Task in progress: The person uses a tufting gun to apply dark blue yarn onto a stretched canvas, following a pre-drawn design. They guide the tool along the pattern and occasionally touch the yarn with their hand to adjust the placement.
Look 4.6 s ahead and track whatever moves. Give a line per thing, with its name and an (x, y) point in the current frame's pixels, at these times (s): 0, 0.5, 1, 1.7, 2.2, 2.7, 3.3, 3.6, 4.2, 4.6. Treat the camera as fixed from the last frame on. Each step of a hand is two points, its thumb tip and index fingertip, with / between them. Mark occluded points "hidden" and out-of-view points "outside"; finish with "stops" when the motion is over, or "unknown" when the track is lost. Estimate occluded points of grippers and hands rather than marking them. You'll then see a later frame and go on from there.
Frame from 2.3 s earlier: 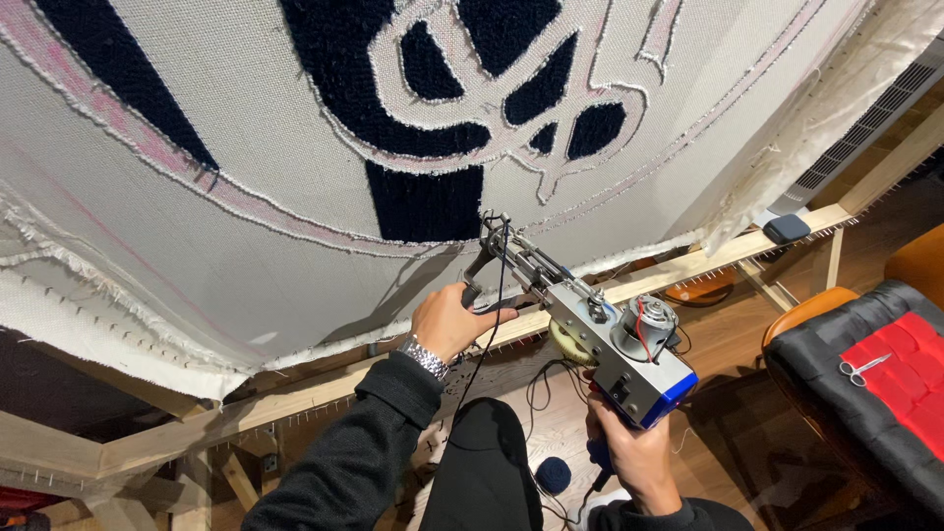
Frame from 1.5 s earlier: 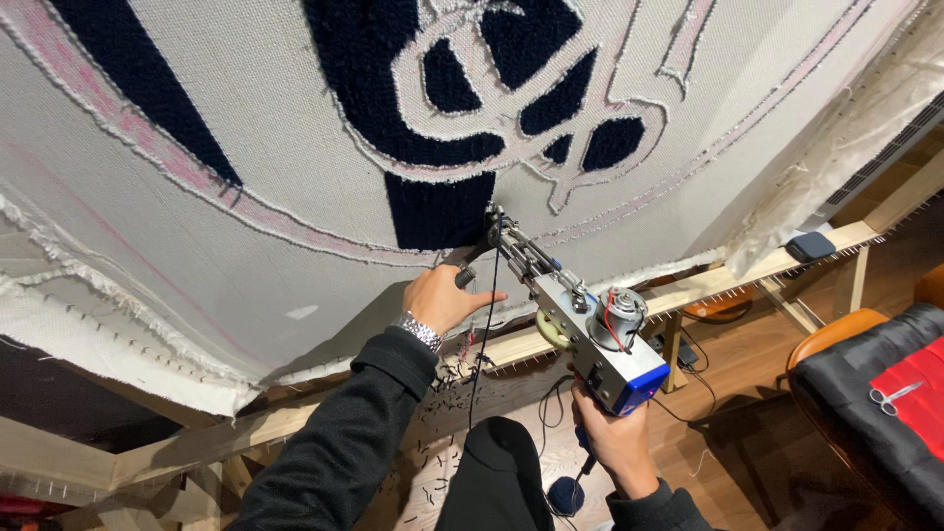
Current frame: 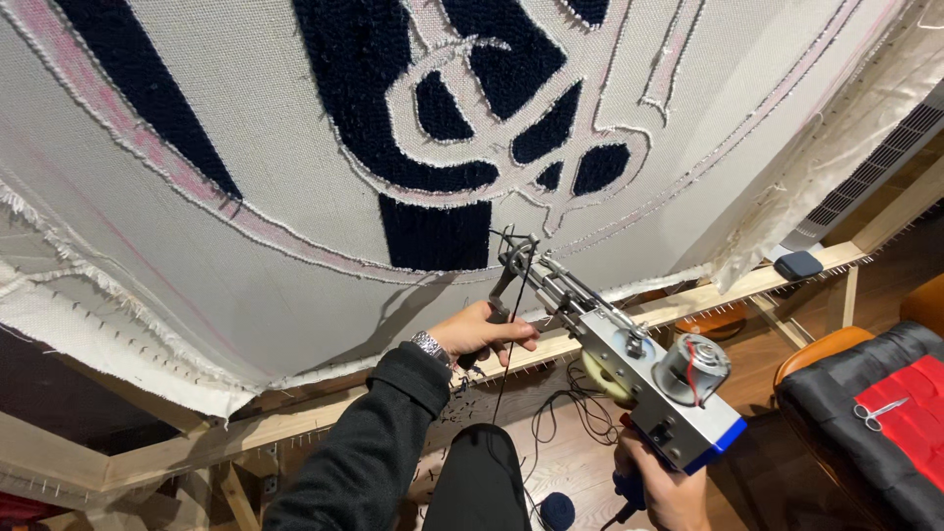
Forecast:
silver and blue tufting gun: (637, 376) (658, 391) (646, 396) (611, 385) (612, 384) (605, 378) (599, 370) (586, 352) (573, 342) (574, 341)
left hand: (533, 336)/(532, 346) (543, 344)/(536, 362) (541, 365)/(525, 383) (518, 356)/(500, 368) (518, 364)/(498, 371) (518, 361)/(490, 360) (514, 350)/(500, 345) (504, 331)/(492, 320) (499, 321)/(474, 316) (500, 320)/(473, 313)
right hand: (625, 443)/(625, 435) (645, 458)/(645, 444) (627, 445)/(626, 444) (608, 456)/(612, 447) (609, 455)/(611, 449) (601, 449)/(603, 449) (594, 439)/(596, 439) (583, 419)/(595, 403) (565, 401)/(576, 384) (569, 403)/(580, 384)

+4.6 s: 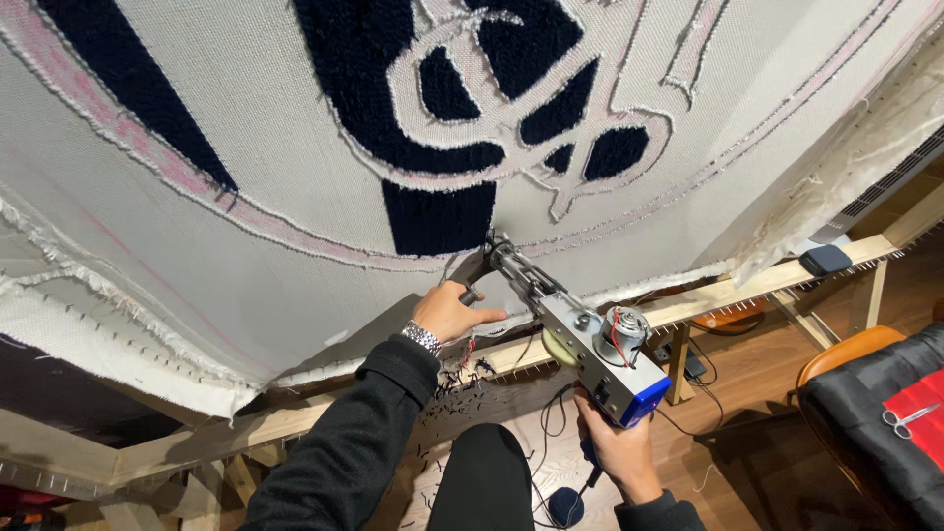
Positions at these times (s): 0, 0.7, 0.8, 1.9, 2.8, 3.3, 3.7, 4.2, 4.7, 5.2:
silver and blue tufting gun: (587, 344) (592, 342) (598, 342) (590, 338) (593, 315) (598, 309) (603, 305) (607, 298) (609, 289) (616, 283)
left hand: (509, 321)/(481, 312) (512, 317)/(486, 312) (511, 317)/(485, 310) (510, 309)/(478, 312) (510, 299)/(462, 303) (512, 291)/(466, 299) (512, 285)/(465, 297) (513, 274)/(470, 288) (514, 262)/(467, 277) (516, 254)/(461, 266)
right hand: (581, 408)/(592, 388) (583, 407)/(591, 391) (580, 405)/(586, 406) (587, 409)/(593, 406) (596, 388)/(604, 389) (599, 386)/(603, 375) (602, 382)/(607, 370) (604, 374)/(609, 345) (606, 367)/(612, 338) (609, 362)/(611, 335)

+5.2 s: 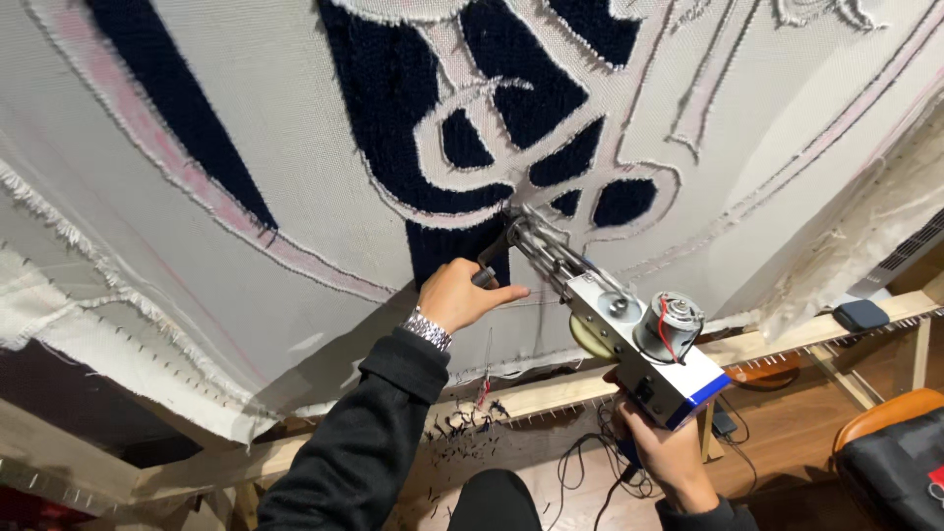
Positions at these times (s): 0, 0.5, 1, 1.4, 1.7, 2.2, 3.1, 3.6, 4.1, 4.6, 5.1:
silver and blue tufting gun: (628, 330) (652, 356) (727, 423) (731, 438) (754, 461) (733, 460) (644, 426) (640, 420) (610, 387) (606, 388) (617, 380)
left hand: (530, 297)/(476, 307) (540, 330)/(550, 310) (588, 362)/(589, 382) (588, 386)/(589, 393) (594, 399)/(600, 410) (600, 403)/(595, 407) (544, 391)/(522, 404) (542, 387)/(522, 397) (527, 355)/(503, 367) (530, 351)/(499, 356) (537, 352)/(492, 356)
right hand: (622, 411)/(625, 383) (645, 441)/(651, 433) (698, 494)/(695, 481) (707, 517)/(710, 518) (718, 525)/outside outside/(708, 515) (641, 507)/(639, 505) (637, 499)/(627, 474) (613, 462)/(621, 466) (604, 456)/(607, 450) (617, 447)/(620, 451)

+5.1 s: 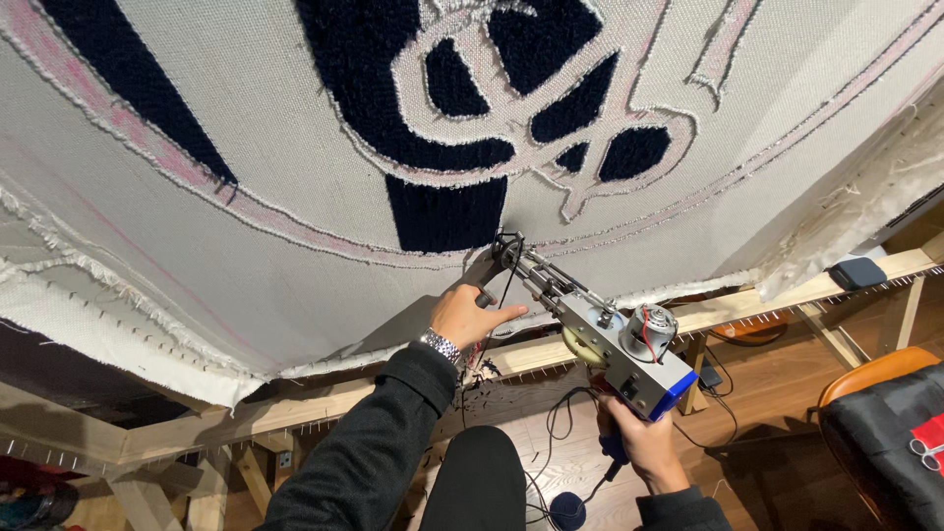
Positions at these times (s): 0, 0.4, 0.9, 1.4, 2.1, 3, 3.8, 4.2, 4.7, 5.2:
silver and blue tufting gun: (611, 342) (614, 340) (627, 336) (633, 328) (640, 321) (626, 323) (594, 333) (600, 339) (604, 331) (601, 328)
left hand: (529, 314)/(482, 318) (532, 316)/(483, 323) (533, 317)/(501, 328) (536, 310)/(504, 321) (539, 303)/(507, 306) (530, 298)/(497, 308) (513, 291)/(472, 300) (501, 282)/(455, 286) (504, 273)/(450, 275) (504, 270)/(452, 277)
right hand: (607, 408)/(611, 412) (613, 409)/(614, 409) (618, 401)/(603, 394) (635, 398)/(634, 397) (643, 391)/(643, 368) (625, 393)/(628, 375) (588, 419)/(598, 395) (581, 407)/(580, 410) (584, 399)/(587, 410) (589, 404)/(604, 392)

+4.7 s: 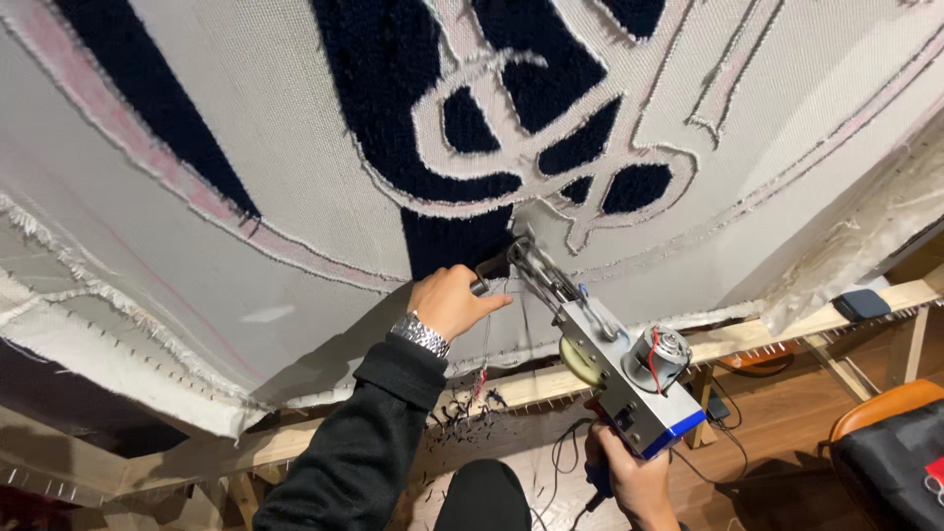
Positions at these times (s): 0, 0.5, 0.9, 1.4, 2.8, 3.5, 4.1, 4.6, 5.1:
silver and blue tufting gun: (615, 364) (612, 361) (615, 358) (622, 349) (636, 334) (692, 379) (757, 444) (791, 494) (787, 513)
left hand: (515, 305)/(462, 307) (515, 302)/(464, 309) (511, 297)/(468, 305) (515, 290)/(474, 284) (519, 277)/(465, 286) (566, 334)/(568, 346) (603, 387)/(594, 398) (625, 427)/(608, 420) (623, 448)/(616, 447)
right hand: (596, 433)/(599, 445) (601, 438)/(615, 426) (600, 431)/(606, 409) (603, 422)/(605, 412) (624, 413)/(631, 410) (675, 462)/(668, 450) (727, 521)/(698, 476) unknown

